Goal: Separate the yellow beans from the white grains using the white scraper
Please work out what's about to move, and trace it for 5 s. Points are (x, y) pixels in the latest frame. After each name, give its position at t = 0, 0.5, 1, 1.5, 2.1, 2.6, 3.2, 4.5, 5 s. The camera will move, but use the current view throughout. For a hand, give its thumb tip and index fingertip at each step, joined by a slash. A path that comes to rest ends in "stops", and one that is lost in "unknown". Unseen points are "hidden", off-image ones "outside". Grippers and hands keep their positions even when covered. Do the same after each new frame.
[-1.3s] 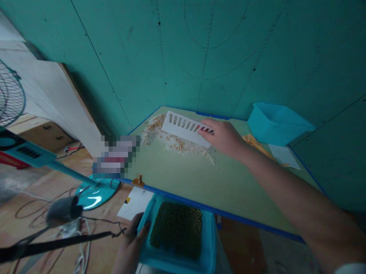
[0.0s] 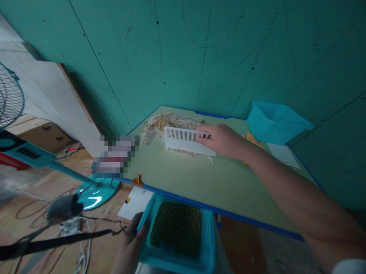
white slotted plastic scraper: (190, 141) (188, 142) (184, 140) (187, 140) (189, 142) (187, 145) (185, 149) (169, 176) (164, 182)
right hand: (199, 140)/(195, 136) (197, 140)/(194, 137) (195, 140)/(191, 136) (197, 138)/(193, 136) (198, 140)/(194, 137) (196, 142)/(194, 141) (194, 146)/(192, 145) (186, 184)/(187, 184) (184, 189)/(184, 189)

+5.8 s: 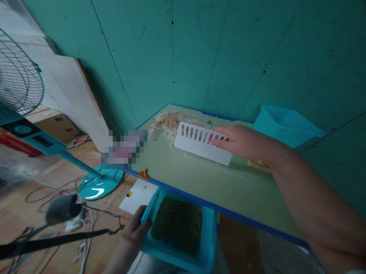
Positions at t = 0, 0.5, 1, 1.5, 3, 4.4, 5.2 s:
white slotted plastic scraper: (204, 143) (204, 143) (201, 147) (198, 153) (192, 168) (201, 157) (200, 154)
right hand: (213, 143)/(212, 144) (211, 141)/(210, 142) (209, 146)/(209, 147) (207, 151)/(204, 152) (206, 168)/(203, 172) (211, 156)/(207, 156) (212, 154)/(209, 154)

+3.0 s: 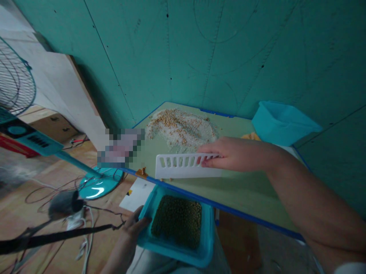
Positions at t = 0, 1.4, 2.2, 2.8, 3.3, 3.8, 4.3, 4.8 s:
white slotted plastic scraper: (189, 166) (198, 154) (197, 151) (197, 151) (193, 154) (191, 160) (190, 173) (210, 124)
right hand: (202, 165)/(200, 169) (208, 153)/(204, 153) (209, 151)/(205, 151) (206, 149)/(208, 151) (205, 153)/(206, 156) (203, 159)/(198, 159) (204, 171)/(201, 174) (225, 125)/(215, 122)

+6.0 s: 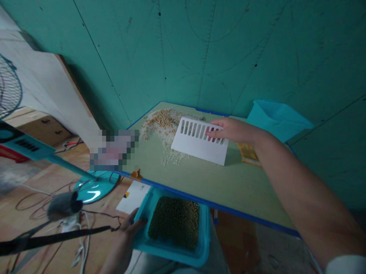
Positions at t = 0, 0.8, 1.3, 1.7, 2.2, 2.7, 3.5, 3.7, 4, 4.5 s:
white slotted plastic scraper: (201, 141) (186, 145) (182, 151) (180, 155) (182, 169) (186, 153) (198, 135) (197, 135) (191, 142) (187, 147)
right hand: (206, 136)/(204, 136) (194, 142)/(192, 142) (191, 147)/(190, 148) (189, 151)/(189, 152) (193, 163)/(191, 163) (196, 147)/(194, 146) (204, 129)/(205, 128) (203, 130)/(203, 130) (198, 136)/(198, 137) (194, 140)/(193, 141)

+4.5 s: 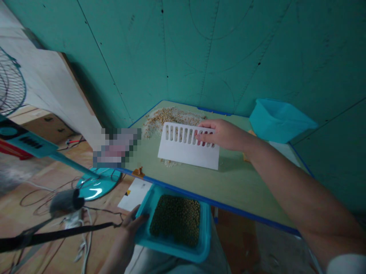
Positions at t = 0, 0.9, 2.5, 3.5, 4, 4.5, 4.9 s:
white slotted plastic scraper: (189, 145) (188, 147) (184, 158) (184, 158) (184, 158) (184, 159) (183, 161)
right hand: (196, 138)/(195, 139) (194, 140)/(193, 140) (191, 148)/(191, 150) (191, 148)/(191, 148) (191, 149)/(190, 148) (190, 150)/(190, 149) (191, 151)/(191, 151)

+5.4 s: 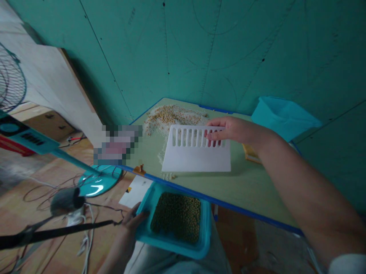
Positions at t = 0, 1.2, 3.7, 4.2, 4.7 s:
white slotted plastic scraper: (198, 149) (201, 156) (176, 208) (162, 166) (154, 135)
blue plastic tub with green and yellow beans: (174, 220) hidden (173, 229) (173, 221) (174, 220)
right hand: (207, 139)/(206, 138) (208, 144)/(207, 144) (203, 227)/(193, 225) (173, 183)/(169, 179) (157, 146)/(155, 144)

